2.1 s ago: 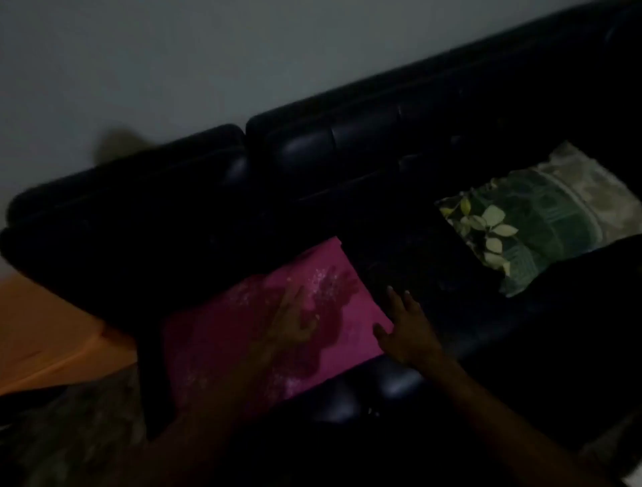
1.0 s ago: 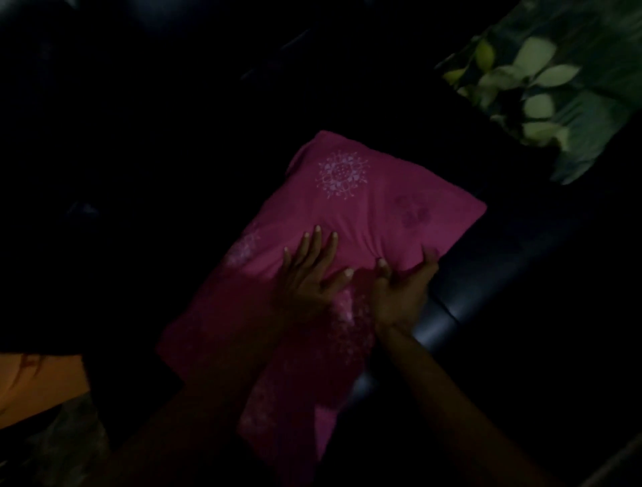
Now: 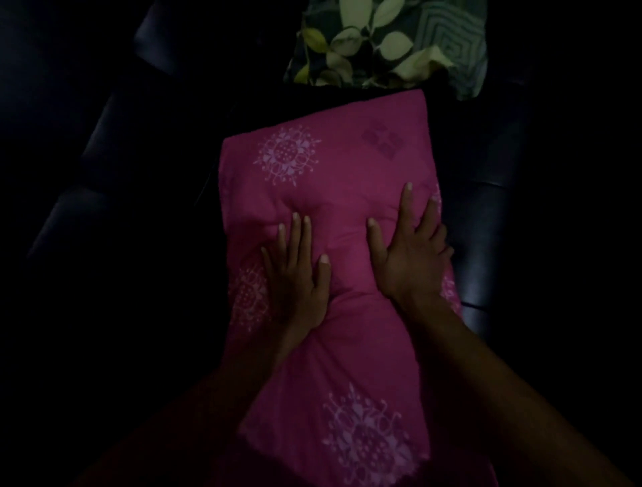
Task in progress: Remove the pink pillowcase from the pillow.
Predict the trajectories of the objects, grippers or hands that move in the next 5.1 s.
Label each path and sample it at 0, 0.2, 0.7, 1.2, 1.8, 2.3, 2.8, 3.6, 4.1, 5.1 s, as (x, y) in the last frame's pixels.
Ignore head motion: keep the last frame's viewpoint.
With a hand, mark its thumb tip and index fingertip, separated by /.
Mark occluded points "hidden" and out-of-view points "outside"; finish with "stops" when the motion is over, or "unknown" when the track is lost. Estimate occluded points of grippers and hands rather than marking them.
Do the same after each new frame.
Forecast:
pink pillowcase: (343, 296) (326, 317) (292, 422) outside (244, 357) (289, 365) (259, 359) (284, 375) (310, 343) (308, 379)
tan floral pillow: hidden hidden hidden hidden hidden hidden hidden (314, 377) (289, 340) (260, 326)
left hand: (323, 257)/(304, 223) (323, 260)/(305, 221) (339, 360)/(324, 287) (402, 264)/(439, 116) (271, 307)/(269, 234) (343, 329)/(355, 272) (236, 369)/(248, 345) (285, 391)/(292, 377) (245, 389)/(254, 367) (238, 356)/(238, 351)
right hand: (371, 223)/(411, 188) (378, 227)/(416, 195) (426, 365)/(425, 363) (302, 345)/(331, 300) (260, 374)/(304, 304) (363, 394)/(372, 412) (264, 361)/(278, 340) (339, 399)/(359, 358) (349, 314)/(354, 289) (274, 335)/(277, 302)

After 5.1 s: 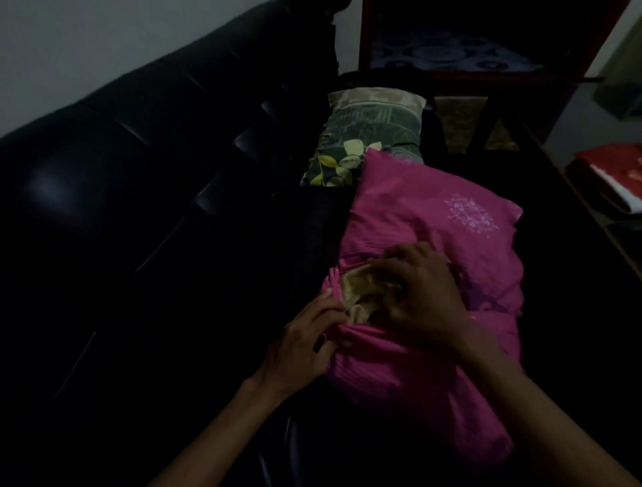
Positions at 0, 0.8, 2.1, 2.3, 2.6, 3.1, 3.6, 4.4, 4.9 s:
pink pillowcase: (436, 281) (433, 290) (443, 286) (446, 303) (464, 282) (471, 284) (467, 271) (463, 278) (478, 285)
tan floral pillow: (363, 293) (369, 282) (401, 283) (430, 268) (434, 268) (435, 311) (425, 285) (416, 305) (411, 294)
left hand: (336, 335)/(345, 320) (340, 336)/(341, 323) (385, 273)/(392, 270) (420, 247)/(394, 250) (423, 214)/(402, 223) (425, 304)/(443, 266) (414, 302)/(422, 300) (442, 365)/(478, 354) (462, 330)/(460, 328)
right hand: (381, 292)/(375, 271) (393, 280)/(378, 261) (413, 296)/(432, 284) (402, 337)/(412, 332) (424, 379)/(425, 380) (435, 392)/(430, 387) (495, 392)/(490, 390) (493, 431)/(539, 409) (515, 445)/(562, 398)

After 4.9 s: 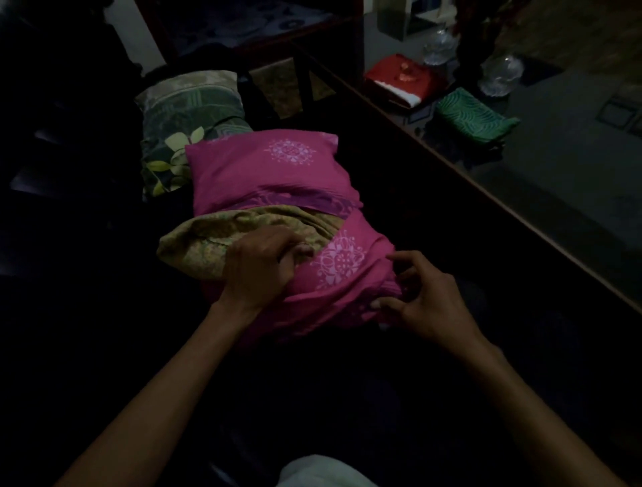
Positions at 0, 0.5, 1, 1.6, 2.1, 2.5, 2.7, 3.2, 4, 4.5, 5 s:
pink pillowcase: (296, 206) (300, 225) (291, 210) (297, 201) (294, 209) (292, 189) (287, 186) (287, 192) (284, 180) (278, 198) (287, 193)
tan floral pillow: (246, 241) (215, 235) (235, 251) (239, 240) (242, 254) (230, 234) (241, 238) (262, 257) (262, 248) (262, 301) (284, 300)
left hand: (301, 247)/(297, 246) (254, 227)/(258, 225) (306, 273)/(309, 253) (278, 230)/(284, 229) (310, 268)/(314, 259) (290, 218)/(293, 216) (278, 212)/(284, 211) (331, 270)/(346, 233) (293, 241)/(309, 230) (329, 316)/(323, 315) (340, 307)/(329, 274)
right hand: (371, 307)/(386, 256) (434, 309)/(428, 298) (371, 309)/(367, 288) (417, 314)/(406, 313) (363, 305)/(365, 303) (375, 294)/(379, 290) (394, 313)/(389, 296) (377, 295)/(386, 270) (394, 294)/(398, 291) (369, 231)/(376, 227) (329, 232)/(336, 232)

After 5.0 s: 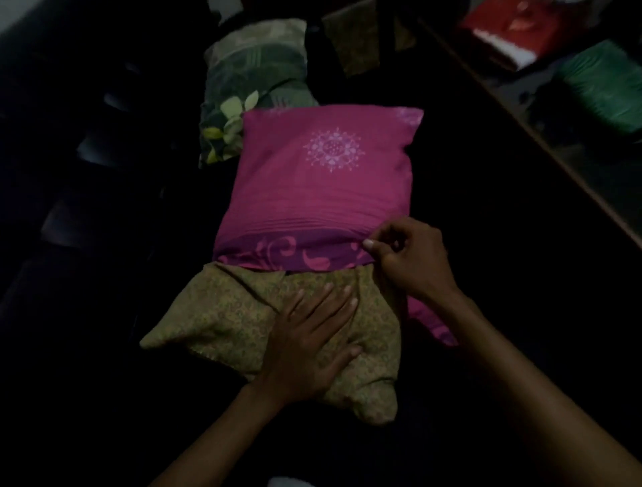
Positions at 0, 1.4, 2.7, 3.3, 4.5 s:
pink pillowcase: (321, 191) (318, 178) (321, 192) (333, 185) (334, 200)
tan floral pillow: (296, 321) (278, 329) (249, 356) (259, 360) (318, 397)
left hand: (358, 342)/(354, 298) (329, 353)/(327, 334) (325, 308)/(303, 276) (332, 339)/(348, 318) (269, 333)/(259, 335)
right hand: (365, 244)/(373, 246) (374, 212)/(379, 221) (339, 228)/(352, 214) (354, 198)/(359, 198) (258, 225)/(258, 203)

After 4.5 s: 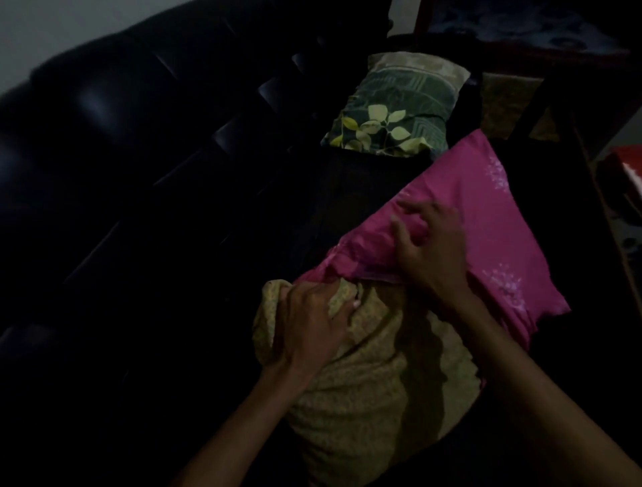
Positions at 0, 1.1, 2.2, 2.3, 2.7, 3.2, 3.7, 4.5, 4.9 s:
pink pillowcase: (456, 236) (498, 249) (480, 247) (479, 244) (469, 242) (472, 242) (475, 239) (489, 228) (486, 304)
tan floral pillow: (366, 367) (365, 347) (275, 251) (276, 251) (268, 246) (268, 240) (272, 234) (272, 238) (308, 323)
left hand: (355, 300)/(343, 297) (396, 266)/(358, 244) (300, 225)/(303, 207) (326, 230)/(317, 196) (353, 213)/(348, 211) (370, 211)/(355, 191) (348, 205)/(360, 191) (374, 163)/(359, 189) (371, 243)/(362, 236)
right hand: (394, 221)/(398, 204) (400, 227)/(402, 229) (402, 185)/(414, 188) (430, 161)/(425, 188) (479, 176)/(466, 177) (477, 167)/(484, 159) (544, 166)/(532, 169) (483, 204)/(487, 203) (432, 239)/(433, 239)

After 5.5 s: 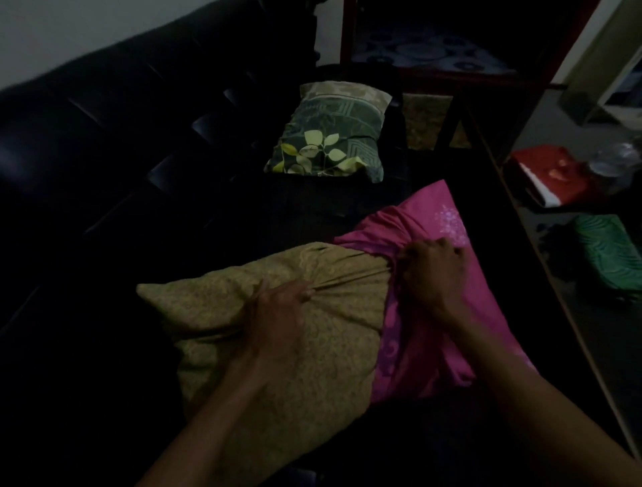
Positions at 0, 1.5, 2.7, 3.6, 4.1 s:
pink pillowcase: (436, 301) (418, 284) (380, 259) (417, 270) (415, 262)
tan floral pillow: (276, 346) (265, 344) (225, 324) (262, 314) (274, 338)
left hand: (293, 297)/(311, 291) (301, 272)/(301, 271) (279, 267)/(301, 230) (320, 304)/(330, 268) (391, 317)/(373, 274)
right hand: (407, 260)/(407, 259) (436, 268)/(445, 262) (428, 258)/(424, 235) (434, 270)/(442, 269) (433, 270)/(436, 263)

